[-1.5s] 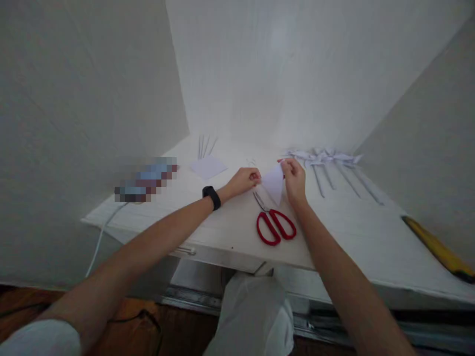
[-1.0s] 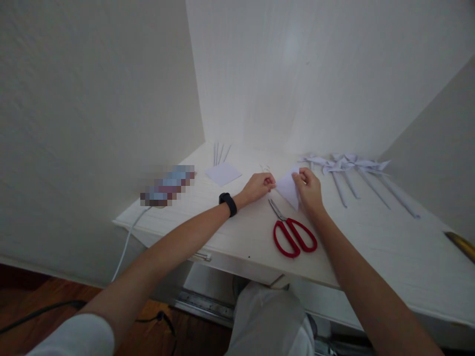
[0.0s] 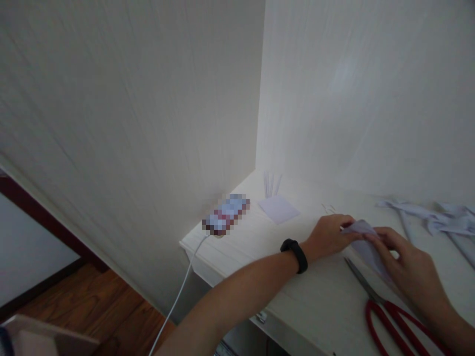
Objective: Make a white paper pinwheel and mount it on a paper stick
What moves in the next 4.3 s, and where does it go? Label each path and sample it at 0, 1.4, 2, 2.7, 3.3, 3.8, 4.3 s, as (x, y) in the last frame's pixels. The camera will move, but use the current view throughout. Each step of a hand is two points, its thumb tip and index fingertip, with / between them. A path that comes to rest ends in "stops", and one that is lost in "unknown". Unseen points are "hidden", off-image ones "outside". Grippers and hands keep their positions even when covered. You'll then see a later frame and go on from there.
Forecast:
white paper square: (367, 244) (347, 227) (348, 227) (355, 236) (361, 238) stops
left hand: (370, 236)/(360, 234) (350, 217)/(345, 216) (343, 211)/(342, 213) (357, 221)/(354, 222) (376, 233)/(372, 233) (365, 236)/(365, 233) (362, 233)/(363, 234)
right hand: (366, 237)/(364, 235) (377, 237)/(372, 249) (382, 235)/(369, 240) (375, 235)/(372, 234) (374, 237)/(371, 238) (375, 238)/(373, 238) (370, 237)/(368, 238)

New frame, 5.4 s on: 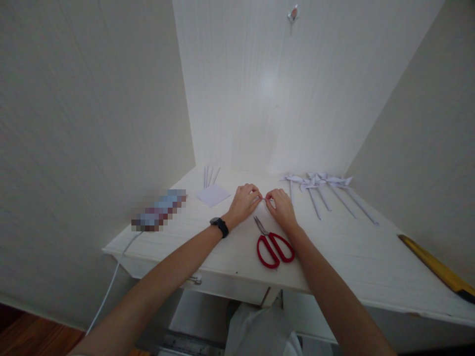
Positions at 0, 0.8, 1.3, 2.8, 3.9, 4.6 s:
white paper square: (263, 201) (262, 201) (264, 200) (262, 201) (267, 196) (275, 188)
left hand: (261, 201)/(262, 199) (261, 201)/(261, 201) (261, 199)/(260, 200) (258, 200)/(259, 200) (256, 197)/(256, 198) (249, 194)/(250, 191)
right hand: (266, 199)/(266, 201) (264, 201)/(263, 202) (267, 198)/(266, 200) (266, 201)/(266, 202) (279, 193)/(279, 195) (291, 190)/(291, 191)

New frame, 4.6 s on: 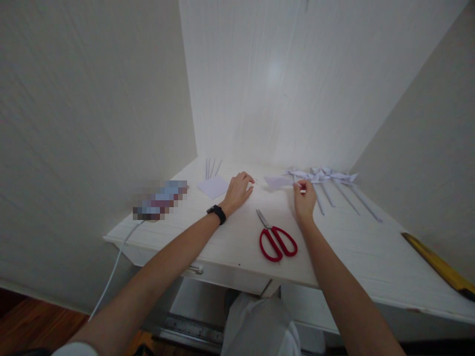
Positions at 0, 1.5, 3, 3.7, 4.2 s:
white paper square: (279, 182) (267, 193) (267, 193) (266, 194) (269, 191)
left hand: (252, 187)/(254, 184) (263, 195)/(263, 194) (262, 194)/(264, 194) (260, 194)/(261, 195) (259, 192)/(260, 193)
right hand: (296, 184)/(296, 185) (271, 194)/(270, 195) (271, 194)/(271, 195) (271, 194)/(269, 194) (278, 188)/(277, 189)

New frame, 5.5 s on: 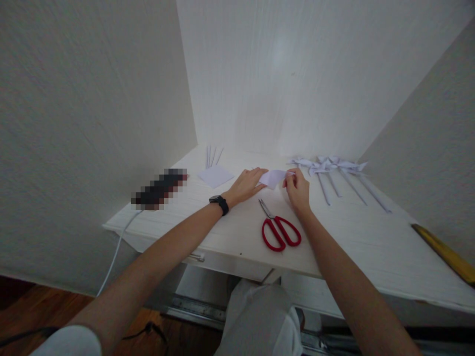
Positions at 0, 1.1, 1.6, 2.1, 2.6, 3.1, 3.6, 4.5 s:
white paper square: (273, 179) (271, 181) (270, 177) (271, 180) (269, 182) (268, 183) (268, 184) (261, 178)
left hand: (267, 185)/(269, 172) (264, 175)/(263, 178) (262, 174)/(258, 176) (260, 176)/(260, 177) (259, 187)/(260, 188) (261, 180)/(260, 183) (263, 179)/(265, 178) (262, 178)/(262, 174)
right hand: (289, 173)/(286, 175) (287, 174)/(284, 175) (282, 175)/(282, 176) (281, 178)/(280, 177) (277, 180)/(275, 181) (281, 178)/(280, 177) (276, 180)/(278, 183) (276, 181)/(276, 183)

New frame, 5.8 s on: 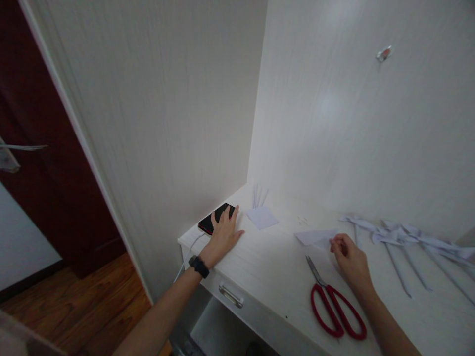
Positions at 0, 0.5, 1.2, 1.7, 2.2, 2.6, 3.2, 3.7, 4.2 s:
left hand: (241, 227)/(238, 205) (218, 228)/(213, 208) (230, 222)/(226, 202) (219, 230)/(218, 214) (226, 225)/(224, 205) (219, 230)/(216, 206) (318, 264)/(310, 222) (325, 247)/(324, 232) (309, 234)/(321, 230)

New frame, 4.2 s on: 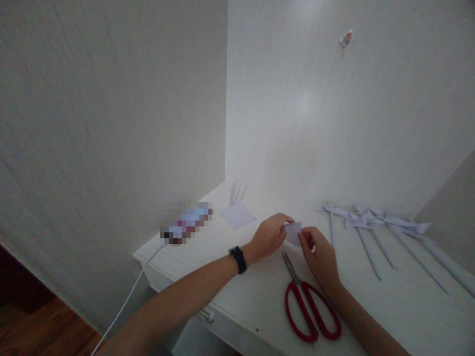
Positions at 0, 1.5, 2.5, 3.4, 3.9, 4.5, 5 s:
white paper square: (293, 232) (278, 221) (263, 221) (271, 230) (270, 238) (318, 270) (359, 332)
red-handled scissors: (306, 299) (301, 297) (331, 307) (357, 314) outside outside hidden
left hand: (283, 229)/(295, 223) (277, 219)/(276, 215) (262, 224)/(262, 224) (265, 235)/(266, 232) (271, 244)/(273, 238) (297, 261)/(300, 255) (326, 312)/(323, 293)
right hand: (301, 234)/(300, 237) (300, 271)/(299, 266) (335, 310)/(346, 316) (351, 312)/(351, 305) outside/(383, 354) unknown

